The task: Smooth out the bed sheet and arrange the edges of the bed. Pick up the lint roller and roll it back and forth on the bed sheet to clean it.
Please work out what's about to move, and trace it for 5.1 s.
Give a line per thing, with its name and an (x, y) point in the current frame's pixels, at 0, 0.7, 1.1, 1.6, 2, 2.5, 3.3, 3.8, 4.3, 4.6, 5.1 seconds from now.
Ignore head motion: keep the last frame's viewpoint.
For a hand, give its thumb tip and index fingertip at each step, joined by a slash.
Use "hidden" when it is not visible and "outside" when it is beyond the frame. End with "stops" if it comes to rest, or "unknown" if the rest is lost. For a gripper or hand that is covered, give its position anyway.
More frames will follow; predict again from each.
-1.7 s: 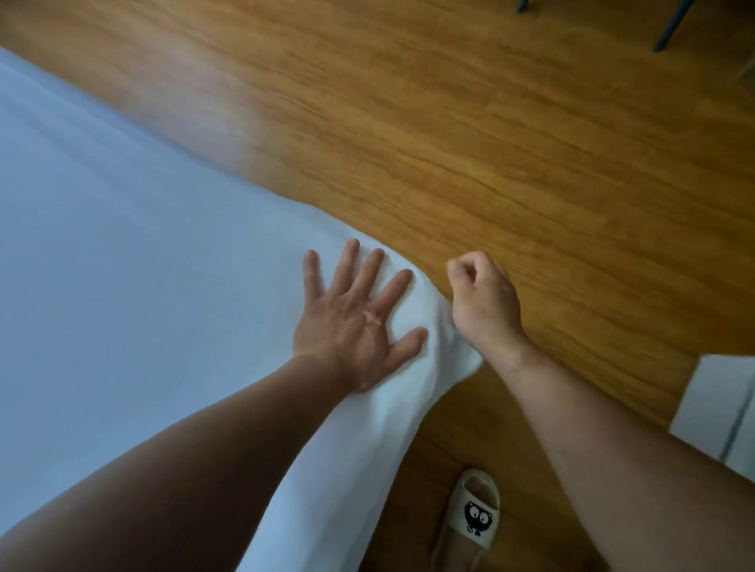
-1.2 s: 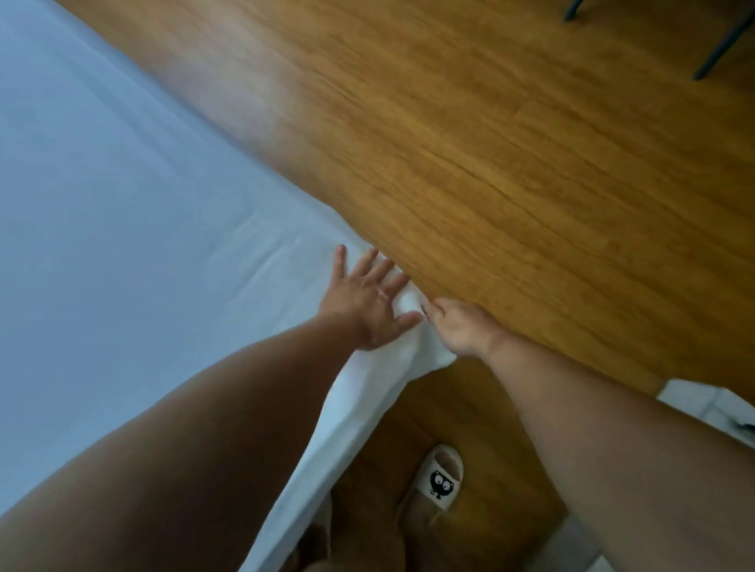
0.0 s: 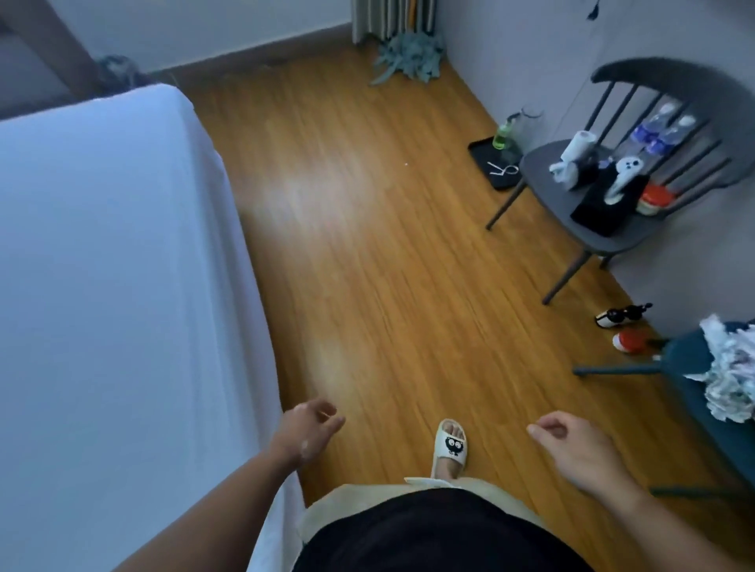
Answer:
left hand: (344, 413)/(337, 413) (251, 196)/(251, 210) (209, 98)/(211, 112) (172, 35)/(176, 41) outside outside outside outside outside outside outside
right hand: (528, 426)/(533, 432) (383, 147)/(386, 149) (331, 81)/(336, 85) outside outside outside outside outside outside outside outside

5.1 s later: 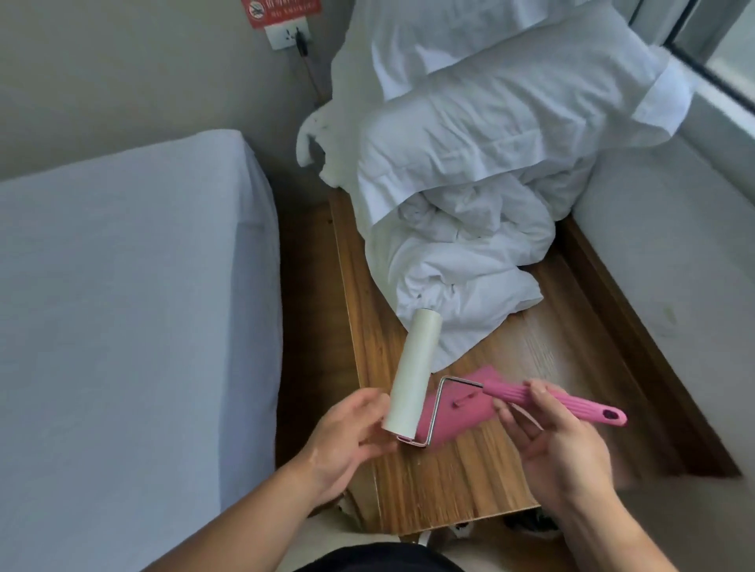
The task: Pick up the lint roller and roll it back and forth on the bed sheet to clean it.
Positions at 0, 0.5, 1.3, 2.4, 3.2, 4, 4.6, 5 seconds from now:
lint roller with pink handle: (415, 374) (176, 338) (150, 237) (96, 147) (15, 177) (51, 163) (79, 167) (73, 152)
left hand: (390, 399)/(396, 398) (155, 366)/(160, 362) (130, 248)/(134, 256) (76, 153)/(78, 165) (77, 181)/(56, 187) (67, 187)/(44, 198) (69, 190)/(46, 202) (91, 179)/(70, 186)
right hand: (530, 386)/(524, 383) (256, 355)/(258, 345) (181, 226)/(181, 221) (124, 131)/(105, 129) (36, 170)/(32, 174) (68, 148)/(62, 152) (98, 155)/(93, 159) (92, 138)/(87, 142)

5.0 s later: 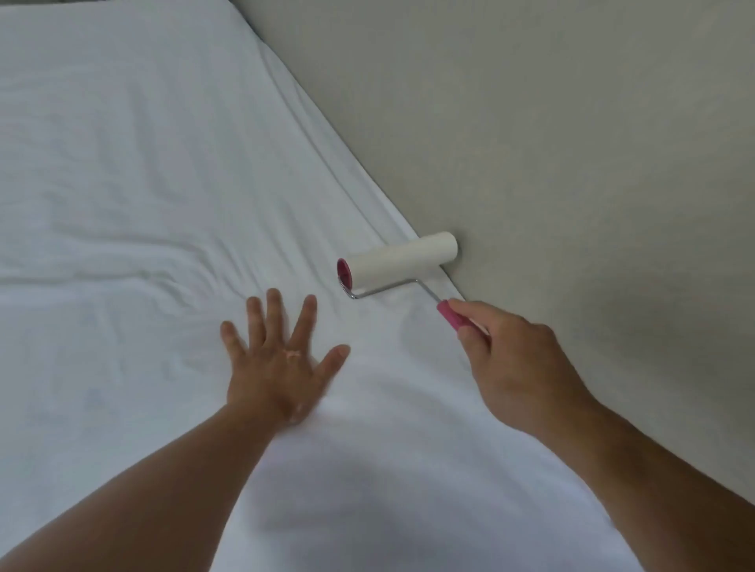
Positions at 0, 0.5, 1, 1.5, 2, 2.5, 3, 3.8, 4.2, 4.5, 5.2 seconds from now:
lint roller with pink handle: (400, 263) (507, 486) (506, 492) (527, 545) outside outside outside outside outside outside outside
left hand: (341, 345)/(305, 295) (365, 390)/(330, 329) (379, 420)/(350, 357) (414, 493)/(406, 426) (431, 551)/(423, 475) outside/(422, 483) outside/(420, 485) outside/(405, 499) (340, 545)/(323, 453) (321, 517)/(324, 447) (231, 477)/(216, 404)
right hand: (468, 320)/(449, 298) outside/(560, 567) outside/(563, 557) outside outside outside outside outside outside outside outside

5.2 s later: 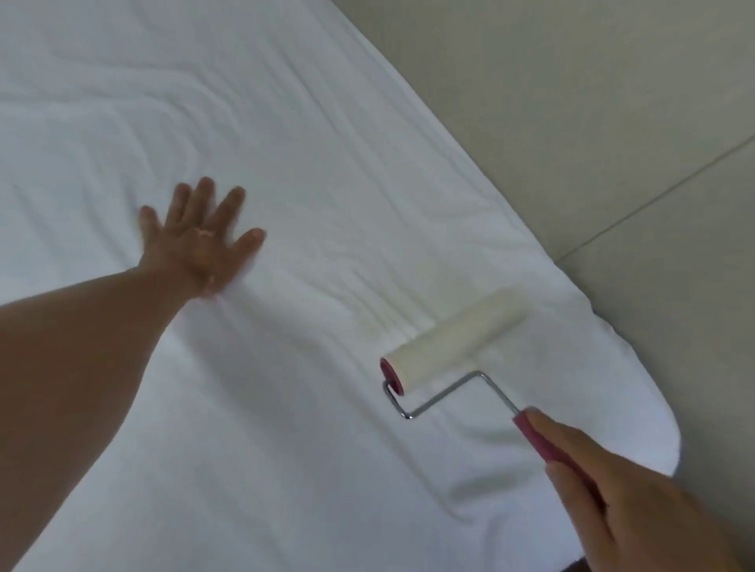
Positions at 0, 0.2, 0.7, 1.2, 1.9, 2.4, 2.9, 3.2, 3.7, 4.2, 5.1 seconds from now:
lint roller with pink handle: (454, 343) (357, 242) (252, 92) outside outside (96, 18) (92, 18) (154, 119) (189, 181) (210, 219) (219, 237)
left hand: (264, 232)/(241, 190) (239, 209)/(211, 172) (190, 146)/(158, 113) (194, 158)/(164, 127) (123, 137)/(89, 104) (83, 157)/(40, 123) (37, 176)/(14, 142) (63, 185)/(29, 147) (62, 187)/(31, 152) (63, 239)/(49, 201) (40, 299)/(46, 259)
right hand: (526, 459)/(505, 425) (400, 304)/(393, 277) (298, 134)/(290, 136) outside/(218, 4) (213, 24)/(210, 29) (154, 67)/(154, 71) (140, 50)/(158, 61) (201, 161)/(215, 166) (228, 216)/(251, 233) (248, 264)/(271, 279) (264, 289)/(279, 308)

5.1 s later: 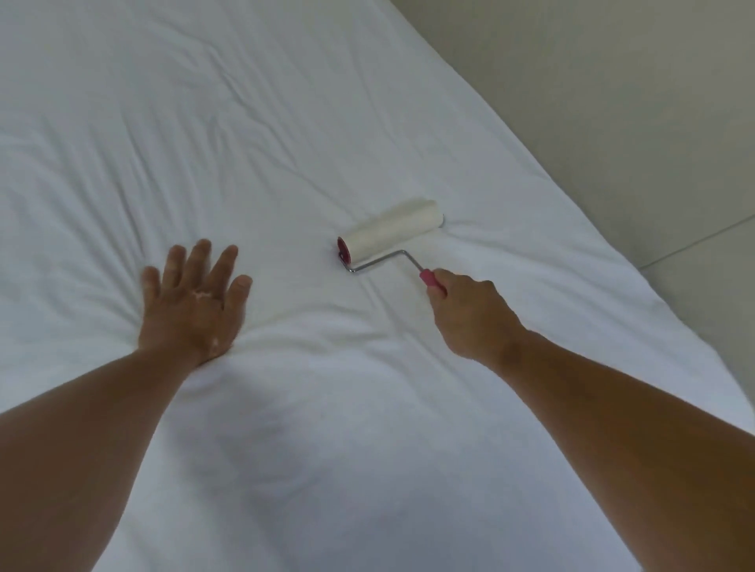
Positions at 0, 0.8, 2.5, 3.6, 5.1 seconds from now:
lint roller with pink handle: (393, 233) (501, 411) (614, 447) (301, 213) (190, 143)
left hand: (240, 278)/(227, 246) (234, 314)/(217, 280) (267, 386)/(244, 348) (175, 299)/(169, 272) (116, 227)/(87, 192)
right hand: (432, 279)/(437, 296) (584, 523)/(553, 458) (665, 559)/(643, 523) (345, 285)/(341, 281) (236, 186)/(236, 186)

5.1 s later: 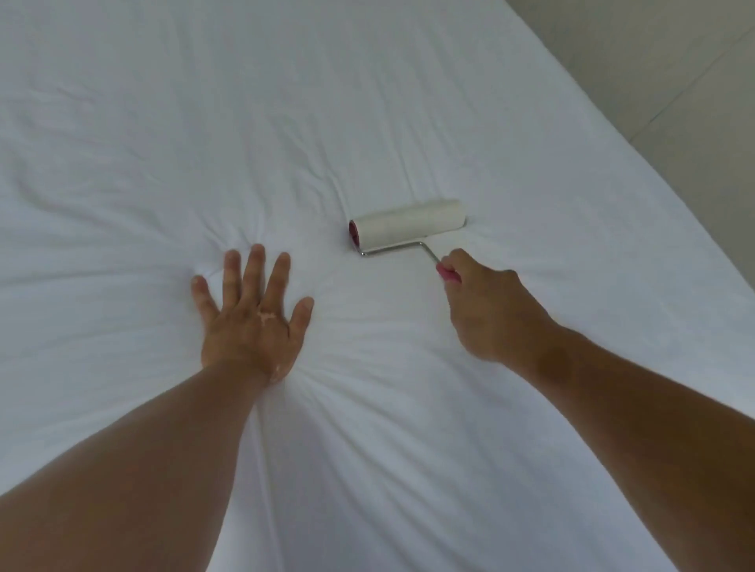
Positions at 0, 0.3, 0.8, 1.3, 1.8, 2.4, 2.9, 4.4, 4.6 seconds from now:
lint roller with pink handle: (409, 225) (442, 303) (499, 440) (509, 474) outside outside outside outside outside
left hand: (303, 296)/(277, 251) (307, 301)/(279, 257) (354, 396)/(335, 342) (357, 411)/(338, 352) (380, 484)/(367, 416) (396, 505)/(376, 432) (402, 515)/(375, 442) outside outside
right hand: (451, 280)/(447, 278) (488, 361)/(482, 357) (558, 558)/(546, 531) outside/(562, 559) outside outside outside outside outside

